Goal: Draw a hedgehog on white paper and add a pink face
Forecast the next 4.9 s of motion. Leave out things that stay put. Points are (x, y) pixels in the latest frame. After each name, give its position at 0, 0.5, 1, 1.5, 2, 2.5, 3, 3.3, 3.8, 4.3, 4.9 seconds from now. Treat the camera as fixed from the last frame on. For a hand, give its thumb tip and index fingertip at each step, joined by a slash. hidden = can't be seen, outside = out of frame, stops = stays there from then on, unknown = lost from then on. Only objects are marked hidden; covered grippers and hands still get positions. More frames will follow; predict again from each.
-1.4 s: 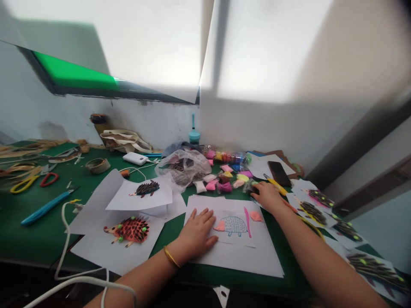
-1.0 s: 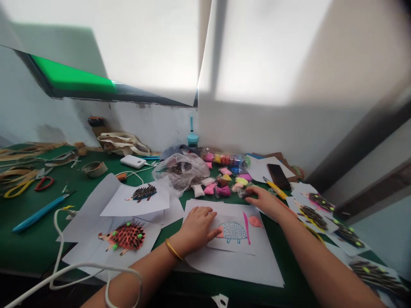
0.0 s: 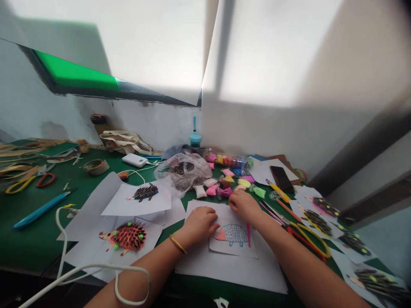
tiny black clay eye: hidden (230, 210) (222, 232) stops
right hand: (232, 203)/(231, 205) (232, 205)/(230, 211) (226, 233)/(222, 234) (225, 233)/(220, 232) (233, 237)/(222, 232) (235, 236)/(223, 231) (233, 239)/(223, 237) (234, 238)/(223, 234) (233, 238)/(222, 234) (233, 238)/(222, 235) (234, 235)/(223, 229)

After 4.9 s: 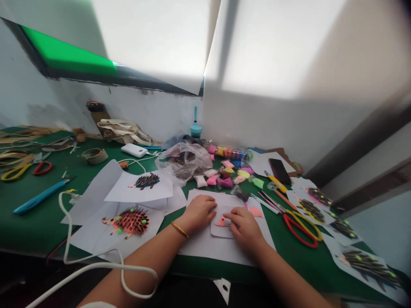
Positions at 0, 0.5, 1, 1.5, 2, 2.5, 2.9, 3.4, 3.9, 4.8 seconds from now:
brown clay packet: hidden hidden hidden (225, 174) (225, 174) (224, 172) (223, 175) (224, 189) stops
right hand: (233, 220)/(223, 216) (223, 188)/(224, 190) (224, 187)/(224, 189) (229, 193)/(227, 195) (248, 178)/(245, 180) (224, 174)/(230, 173) (227, 177)/(224, 172) (231, 193)/(224, 186) (231, 193)/(223, 187) (232, 194)/(227, 189)

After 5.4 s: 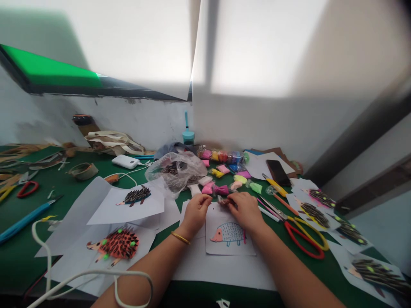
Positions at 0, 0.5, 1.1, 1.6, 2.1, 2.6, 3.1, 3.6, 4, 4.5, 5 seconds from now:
tiny brown clay nose: (211, 198) (211, 201) (212, 207) (214, 208) (215, 210) (218, 211) (219, 216) (219, 218) (218, 216) (219, 219) (219, 219)
left hand: (210, 200)/(211, 201) (211, 203)/(211, 200) (211, 208)/(212, 209) (213, 218)/(215, 218) (210, 208)/(210, 210) (217, 211)/(216, 215) (219, 216)/(218, 217) stops
right hand: (230, 203)/(228, 198) (231, 200)/(230, 190) (244, 219)/(236, 215) (250, 217)/(244, 217) (240, 216)/(236, 212) (234, 218)/(227, 210) (236, 221)/(229, 213) stops

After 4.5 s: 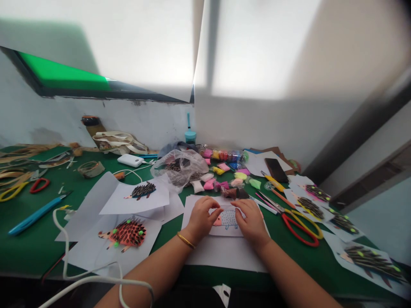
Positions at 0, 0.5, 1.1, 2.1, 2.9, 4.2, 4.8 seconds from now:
tiny brown clay nose: (221, 209) (221, 210) (219, 207) (221, 210) (222, 211) (210, 219) (211, 222)
left hand: (221, 208)/(219, 209) (221, 209)/(219, 209) (220, 209)/(220, 208) (221, 209)/(219, 210) (222, 210)/(219, 211) (204, 218)/(212, 217) (199, 222)/(211, 223)

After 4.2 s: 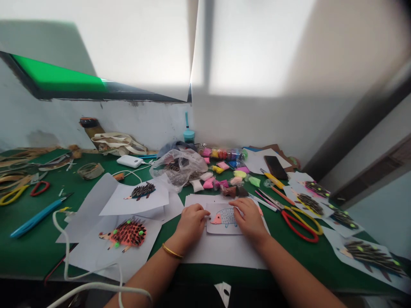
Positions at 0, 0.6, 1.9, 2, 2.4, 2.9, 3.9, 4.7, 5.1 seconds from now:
lump of salmon-pink clay: hidden hidden hidden hidden hidden hidden (258, 210) (261, 205) (262, 202)
left hand: (203, 217)/(211, 216) (199, 221)/(211, 221) (202, 222)/(213, 220) (201, 221)/(213, 218) (202, 220)/(213, 215) (202, 219)/(213, 211) (208, 225)/(212, 204) stops
right hand: (236, 209)/(229, 204) (235, 209)/(229, 205) (235, 209)/(229, 205) (235, 209)/(229, 205) (238, 207)/(231, 203) (240, 206)/(233, 202) (259, 205)/(256, 200) (260, 201)/(256, 197) (257, 203)/(257, 194)

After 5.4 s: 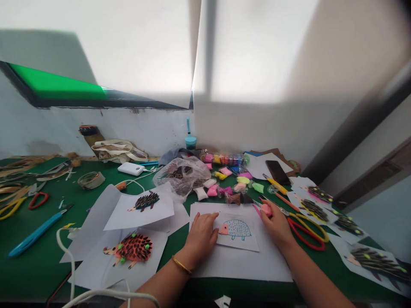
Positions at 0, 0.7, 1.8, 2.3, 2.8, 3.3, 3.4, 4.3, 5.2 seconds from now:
lump of salmon-pink clay: (266, 210) (248, 216) (249, 216) (248, 215) (249, 214) (251, 214) stops
left hand: (214, 230)/(219, 215) (212, 212)/(217, 213) (217, 207)/(219, 207) (215, 205)/(220, 200) (217, 206)/(221, 200) (213, 206)/(217, 198) (214, 207)/(217, 199) (215, 210)/(217, 196) (215, 211)/(218, 195)
right hand: (262, 211)/(261, 201) (249, 220)/(241, 211) (249, 218)/(243, 210) (249, 218)/(243, 209) (249, 216)/(243, 208) (252, 217)/(245, 206) (253, 216)/(247, 204) stops

